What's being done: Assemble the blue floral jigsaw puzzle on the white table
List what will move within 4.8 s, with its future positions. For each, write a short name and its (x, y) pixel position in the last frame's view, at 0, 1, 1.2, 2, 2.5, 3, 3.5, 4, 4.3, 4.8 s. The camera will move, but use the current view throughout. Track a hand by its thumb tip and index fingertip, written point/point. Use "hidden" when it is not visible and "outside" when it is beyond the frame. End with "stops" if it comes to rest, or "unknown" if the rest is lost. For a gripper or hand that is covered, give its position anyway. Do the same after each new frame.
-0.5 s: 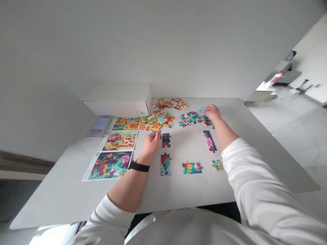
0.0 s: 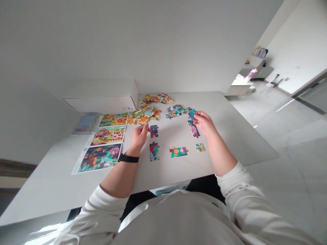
teal-blue jigsaw piece: (192, 114) (179, 128) (177, 130) (170, 135) (166, 133) (169, 137) (170, 135) (177, 126) (176, 123) (172, 125)
left hand: (147, 124)/(149, 132) (154, 129)/(154, 131) (158, 130)/(155, 136) (167, 136)/(166, 131) (162, 132)/(163, 129) (166, 135)/(166, 136) (155, 126)/(153, 132) (149, 129)/(150, 124) stops
right hand: (193, 115)/(195, 115) (182, 130)/(182, 125) (179, 132)/(179, 127) (174, 138)/(171, 132) (175, 138)/(172, 130) (173, 142)/(168, 133) (173, 140)/(171, 132) (179, 131)/(179, 124) (179, 127)/(178, 121) (175, 128)/(172, 122)

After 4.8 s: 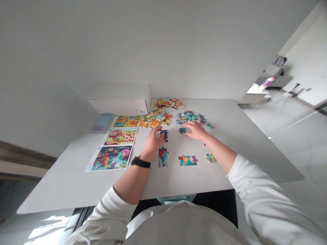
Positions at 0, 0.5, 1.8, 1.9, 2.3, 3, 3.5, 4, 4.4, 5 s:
purple and teal jigsaw piece with white flower: hidden hidden hidden (187, 115) (198, 130) (197, 141) (198, 141) (199, 154) (194, 159) (194, 160)
left hand: (162, 134)/(162, 129) (161, 134)/(162, 129) (159, 132)/(160, 129) (159, 132)/(160, 128) (161, 131)/(163, 127) (186, 158)/(189, 154) (188, 165)/(191, 164) (183, 163)/(187, 163) (182, 163)/(185, 162) (182, 164)/(185, 161)
right hand: (185, 134)/(182, 128) (186, 136)/(182, 134) (183, 117)/(182, 114) (184, 119)/(183, 115) (197, 135)/(197, 128) (198, 145)/(197, 138) (198, 145)/(197, 139) (199, 156)/(196, 153) (198, 162)/(195, 160) (197, 163)/(195, 161)

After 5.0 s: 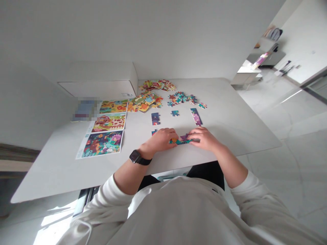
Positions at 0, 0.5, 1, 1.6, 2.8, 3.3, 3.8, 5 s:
left hand: (175, 143)/(178, 141) (172, 136)/(175, 134) (160, 134)/(161, 130) (158, 137)/(161, 132) (154, 116)/(155, 121) (153, 116)/(155, 120) (154, 116)/(155, 121) (158, 114)/(158, 108)
right hand: (189, 142)/(187, 140) (189, 141)/(186, 140) (190, 141)/(186, 140) (188, 133)/(185, 132) (181, 100)/(180, 95) (183, 96)/(183, 92) (179, 105)/(180, 100) (190, 107)/(189, 101)

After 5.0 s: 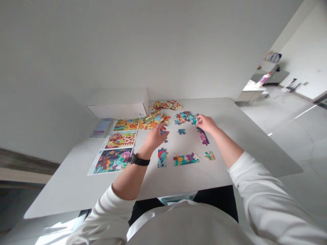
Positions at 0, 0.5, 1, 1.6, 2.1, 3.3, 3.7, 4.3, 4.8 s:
dark blue jigsaw piece with light blue leaves: hidden hidden (173, 122) (170, 141) (172, 144) (172, 150) (170, 160) stops
left hand: (167, 132)/(167, 127) (176, 125)/(175, 118) (173, 125)/(171, 124) (168, 142)/(166, 141) (170, 144)/(168, 141) (166, 143)/(166, 141) (167, 152)/(168, 149) (167, 160)/(169, 153) (165, 160)/(166, 155)
right hand: (196, 125)/(195, 120) (195, 118)/(196, 112) (194, 125)/(193, 123) (183, 140)/(179, 136) (177, 150)/(173, 143) (177, 154)/(172, 151) (175, 163)/(171, 162) (175, 165)/(170, 164) (175, 163)/(171, 160)

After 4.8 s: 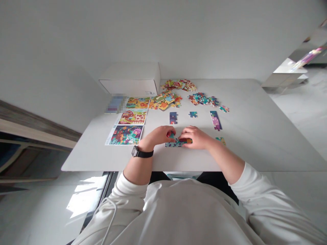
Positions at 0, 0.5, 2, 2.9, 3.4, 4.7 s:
left hand: (173, 141)/(174, 136) (174, 141)/(175, 136) (172, 123)/(175, 118) (167, 114)/(165, 124) (166, 113)/(168, 120) (167, 113)/(168, 119)
right hand: (183, 144)/(179, 141) (188, 141)/(185, 137) (183, 139)/(181, 138) (207, 107)/(205, 105) (197, 101)/(197, 96) (210, 98)/(209, 93)

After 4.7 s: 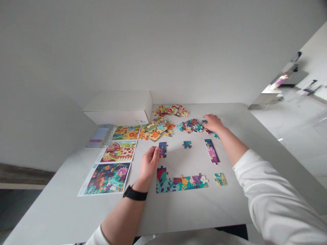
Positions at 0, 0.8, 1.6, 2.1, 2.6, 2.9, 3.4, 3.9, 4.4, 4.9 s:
blue and purple jigsaw piece: hidden hidden (198, 118) (203, 130) (212, 137) (211, 131) (209, 130) (200, 139) (200, 140) (201, 141)
left hand: (159, 148)/(161, 153) (160, 148)/(162, 153) (161, 148)/(163, 154) (165, 150)/(165, 154) (163, 156)/(162, 155) (168, 151)/(166, 146) (186, 142)/(187, 135) (186, 148)/(189, 146) (183, 147)/(187, 144) (197, 157)/(200, 149)
right hand: (204, 124)/(202, 118) (203, 122)/(201, 116) (197, 122)/(195, 119) (205, 135)/(205, 127) (209, 135)/(211, 134) (209, 136)/(211, 125) (207, 137)/(209, 125) (202, 143)/(199, 135) (203, 144)/(200, 136) (211, 144)/(204, 140)

